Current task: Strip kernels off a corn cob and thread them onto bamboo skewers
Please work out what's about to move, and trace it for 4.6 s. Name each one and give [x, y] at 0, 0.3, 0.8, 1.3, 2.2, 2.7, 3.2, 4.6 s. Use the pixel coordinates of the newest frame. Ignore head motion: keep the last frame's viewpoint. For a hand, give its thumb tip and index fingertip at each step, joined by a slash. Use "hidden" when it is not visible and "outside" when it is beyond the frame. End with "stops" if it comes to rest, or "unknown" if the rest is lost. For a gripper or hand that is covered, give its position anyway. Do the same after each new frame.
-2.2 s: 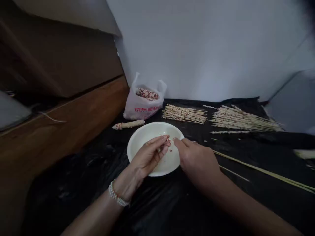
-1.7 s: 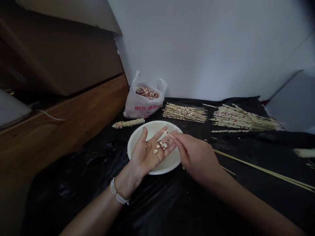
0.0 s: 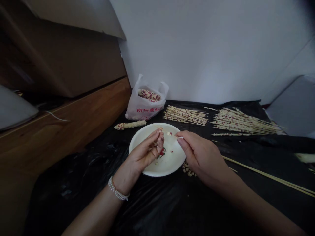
bamboo skewer with kernels: [182, 139] [187, 144] [187, 144] [188, 145] [190, 145] stops
handful of corn kernels: [157, 144] [151, 141] [151, 142] [151, 142] [150, 142] [153, 143] stops
left hand: [158, 134]/[161, 130] [151, 131]/[153, 123] [153, 132]/[154, 124] [154, 132]/[154, 126] [155, 133]/[154, 126] [157, 134]/[157, 129] stops
right hand: [179, 141]/[174, 140] [183, 146]/[173, 142] [182, 145]/[174, 141] [184, 147]/[175, 142] [183, 149]/[177, 142] [184, 148]/[178, 144] [184, 149]/[178, 145] [185, 151]/[178, 145]

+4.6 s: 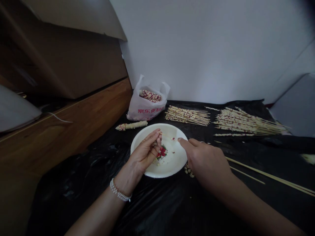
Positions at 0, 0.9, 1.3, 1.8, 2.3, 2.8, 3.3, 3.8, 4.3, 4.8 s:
bamboo skewer with kernels: [194, 147] [193, 148] [192, 149] [188, 147] [174, 155] [181, 141] [184, 139] [189, 145] stops
handful of corn kernels: [155, 144] [156, 146] [164, 148] [165, 147] [163, 153] [167, 154] [160, 146] [152, 144] stops
left hand: [157, 135]/[158, 130] [160, 135]/[160, 131] [166, 140]/[166, 136] [151, 128]/[170, 128] [155, 129]/[174, 131] [168, 138]/[176, 137] [166, 140]/[166, 134] [158, 134]/[158, 128] stops
right hand: [187, 152]/[180, 146] [187, 152]/[180, 147] [184, 154]/[177, 148] [181, 145]/[174, 142] [172, 154]/[168, 157] [179, 145]/[177, 150] [180, 142]/[178, 144] [184, 146]/[177, 145] [187, 147]/[179, 146] [185, 150]/[181, 150]

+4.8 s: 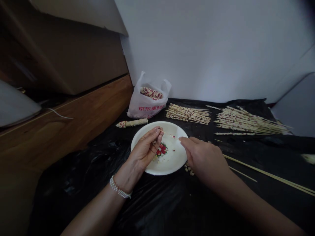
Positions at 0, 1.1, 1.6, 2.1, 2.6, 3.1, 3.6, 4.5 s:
bamboo skewer with kernels: [191, 144] [190, 146] [190, 141] [188, 146] [184, 146] [184, 133] [199, 126] [206, 119]
handful of corn kernels: [154, 143] [162, 144] [145, 139] [145, 138] [156, 144] [160, 145] [159, 149] hidden
left hand: [159, 132]/[158, 127] [166, 135]/[167, 132] [145, 126]/[146, 123] [147, 127]/[147, 122] [160, 133]/[162, 129] [154, 128]/[167, 127] [169, 144]/[173, 131] [216, 172]/[249, 175]
right hand: [186, 148]/[182, 148] [182, 146]/[178, 144] [194, 148]/[198, 152] [194, 149]/[198, 159] [186, 149]/[188, 156] [193, 141]/[194, 147] [205, 132]/[206, 139] [210, 126]/[209, 130]

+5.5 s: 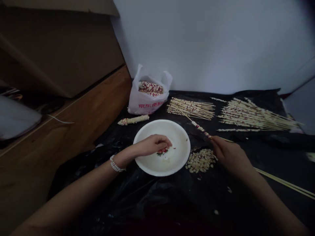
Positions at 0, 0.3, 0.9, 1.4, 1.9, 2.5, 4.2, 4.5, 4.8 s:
bamboo skewer with kernels: [208, 135] [207, 136] [204, 138] [203, 138] [202, 138] [203, 139] [219, 143] [214, 141] [214, 141]
partly stripped corn cob: [134, 120] [134, 120] [134, 120] [134, 120] [134, 120] [134, 120] hidden [131, 118] [132, 109]
left hand: [170, 147]/[173, 149] [175, 155]/[178, 156] [167, 158]/[171, 162] [169, 160]/[172, 164] [169, 191]/[172, 168] [176, 166]/[162, 171] unknown
right hand: [211, 143]/[208, 144] [211, 143]/[209, 146] [208, 145]/[207, 147] [208, 146]/[206, 148] [207, 146]/[207, 150] [207, 146]/[204, 149] [222, 145]/[219, 145] [225, 141]/[223, 137] [218, 140]/[213, 134]

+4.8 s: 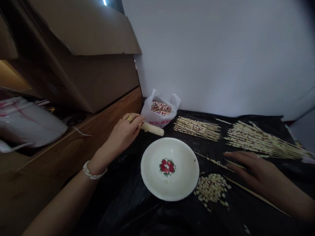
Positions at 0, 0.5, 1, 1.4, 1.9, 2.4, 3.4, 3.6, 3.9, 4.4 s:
partly stripped corn cob: [146, 127] [192, 135] [202, 140] [194, 141] [188, 141] stops
left hand: [138, 126]/[147, 119] [177, 132]/[178, 108] [183, 126]/[181, 138] [181, 131]/[181, 146] [179, 135]/[178, 144] [177, 134]/[177, 145] [181, 135]/[179, 141] [180, 137]/[178, 142] [180, 139]/[178, 140] [180, 142]/[179, 140]
right hand: [228, 165]/[223, 157] [185, 146]/[180, 143] [194, 139]/[189, 146] [191, 142]/[184, 141] [186, 143]/[179, 142] [185, 143]/[181, 146] [183, 145]/[180, 143] stops

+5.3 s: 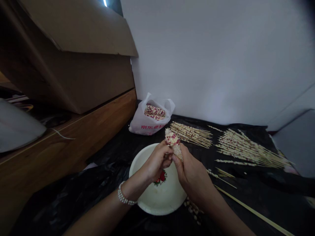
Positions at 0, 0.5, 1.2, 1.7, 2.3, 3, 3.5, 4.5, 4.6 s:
left hand: [173, 151]/[172, 148] [174, 145]/[171, 149] [174, 147]/[172, 147] [172, 155]/[172, 146] [171, 145]/[168, 153] [177, 142]/[175, 149] [175, 148]/[173, 147] [174, 149]/[168, 154] [174, 149]/[169, 154]

